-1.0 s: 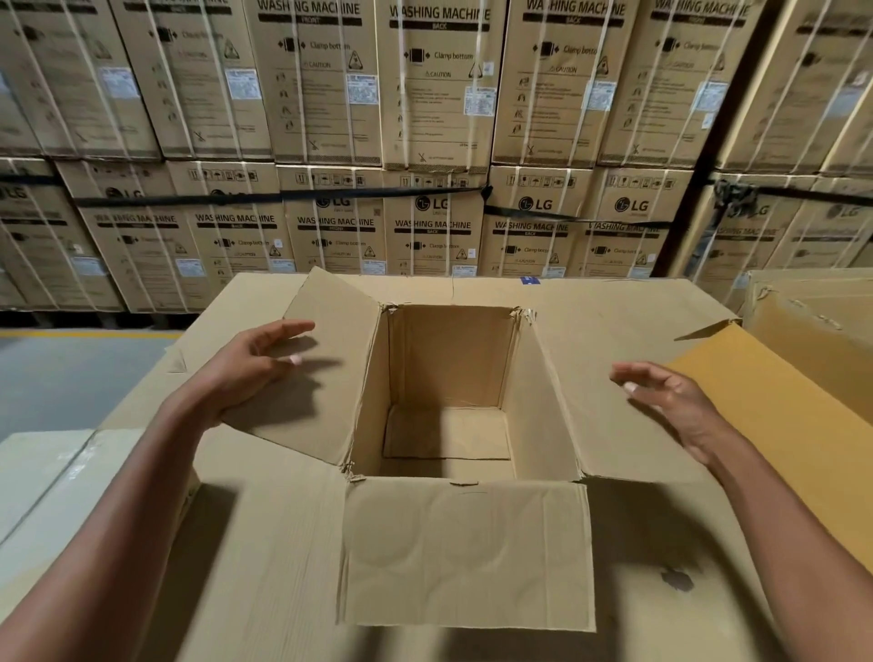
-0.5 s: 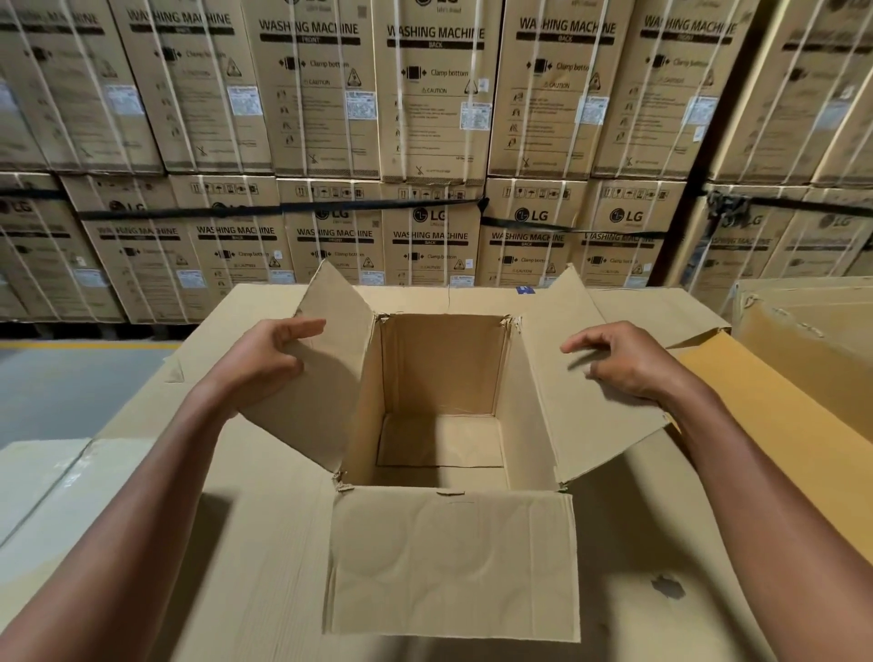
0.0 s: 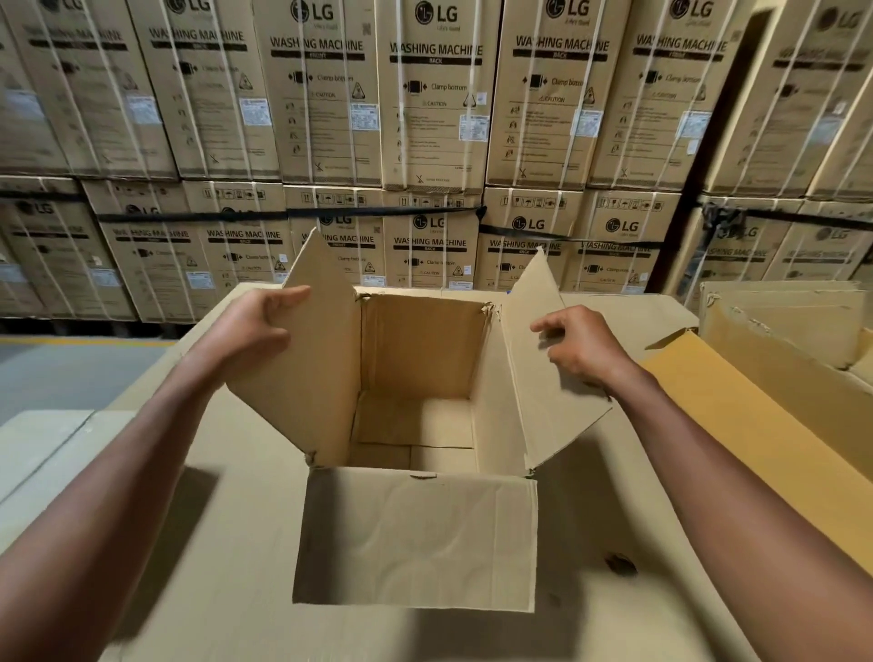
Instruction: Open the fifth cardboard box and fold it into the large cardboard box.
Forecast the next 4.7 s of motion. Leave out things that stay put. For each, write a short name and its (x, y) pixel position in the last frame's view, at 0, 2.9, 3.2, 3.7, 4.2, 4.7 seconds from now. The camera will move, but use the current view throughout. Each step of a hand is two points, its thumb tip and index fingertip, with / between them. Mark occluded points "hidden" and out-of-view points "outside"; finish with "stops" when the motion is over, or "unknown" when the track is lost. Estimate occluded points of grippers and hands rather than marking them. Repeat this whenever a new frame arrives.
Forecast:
worn open cardboard box: (420, 410) outside outside outside outside outside
left hand: (274, 340)/(307, 286) outside outside outside outside (863, 375)/(831, 334)
right hand: (561, 349)/(535, 328) outside outside outside outside outside

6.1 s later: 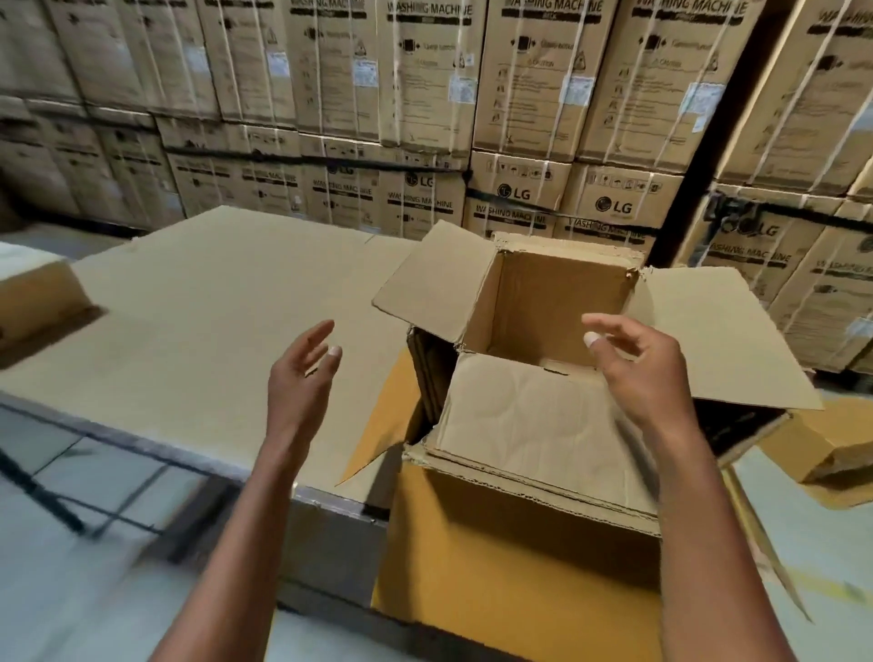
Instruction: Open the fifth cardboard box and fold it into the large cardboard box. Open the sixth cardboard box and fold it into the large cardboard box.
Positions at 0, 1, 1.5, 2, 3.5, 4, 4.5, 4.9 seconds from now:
small cardboard box with white patches: (34, 300) (34, 300) (34, 300) (34, 300) (73, 283) (89, 290) (60, 278) (88, 281)
left hand: (336, 347)/(332, 318) outside outside outside outside outside outside outside
right hand: (591, 334)/(584, 313) (69, 465)/(51, 457) outside outside outside/(39, 254) (12, 295)/(28, 279) outside/(29, 249) (5, 287)/(42, 273)

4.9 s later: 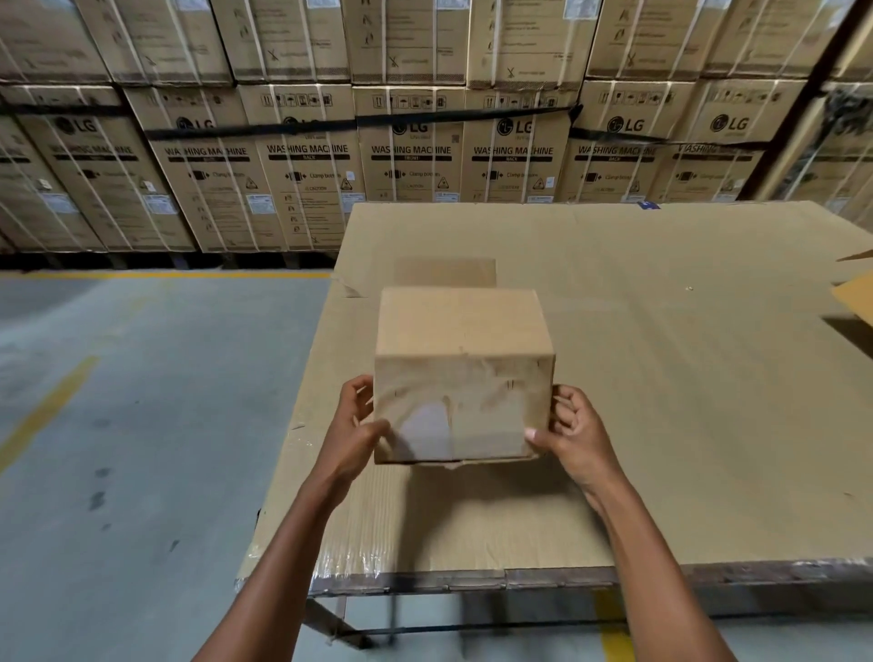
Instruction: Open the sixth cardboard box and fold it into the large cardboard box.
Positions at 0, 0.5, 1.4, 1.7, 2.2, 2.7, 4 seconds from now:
small cardboard box with white patches: (464, 375) (460, 408) (461, 415) (460, 414) stops
left hand: (386, 432)/(381, 382) (363, 443)/(379, 419) (456, 451)/(467, 451) (510, 433)/(496, 404) (556, 424)/(498, 388) (418, 415)/(374, 385) (393, 436)/(375, 395)
right hand: (527, 439)/(546, 395) (534, 472)/(545, 425) (471, 516)/(500, 451) (468, 510)/(504, 453) (498, 494)/(522, 456) (469, 508)/(501, 445) (539, 379)/(546, 359)

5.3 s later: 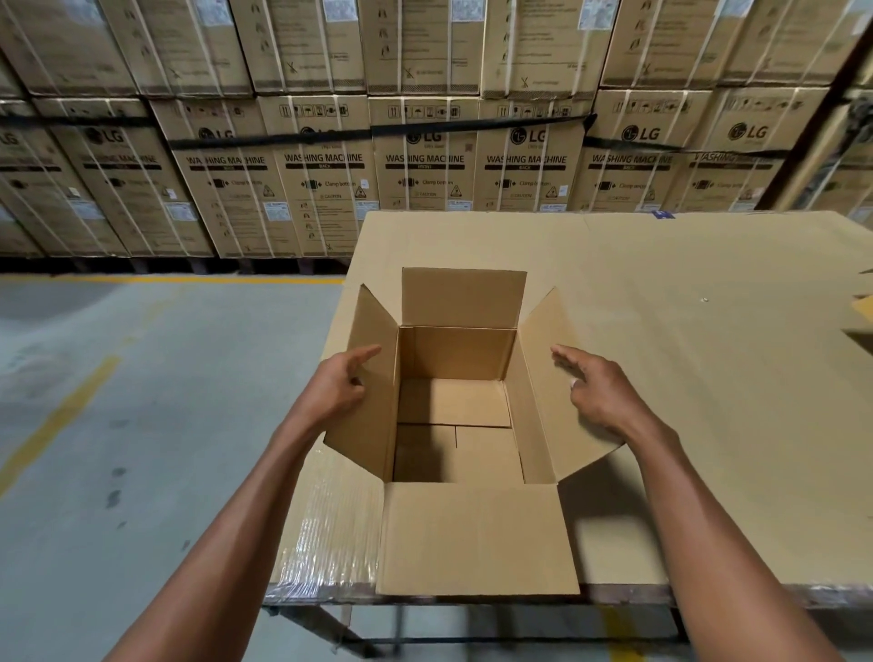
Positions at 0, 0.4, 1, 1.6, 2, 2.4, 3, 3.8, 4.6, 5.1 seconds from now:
small cardboard box with white patches: (464, 416) (519, 429) (837, 558) outside outside outside outside outside outside outside
left hand: (355, 384)/(377, 344) (409, 369)/(436, 325) (681, 412)/(741, 374) outside outside outside outside outside outside outside
right hand: (577, 393)/(556, 347) (660, 422)/(648, 366) outside unknown

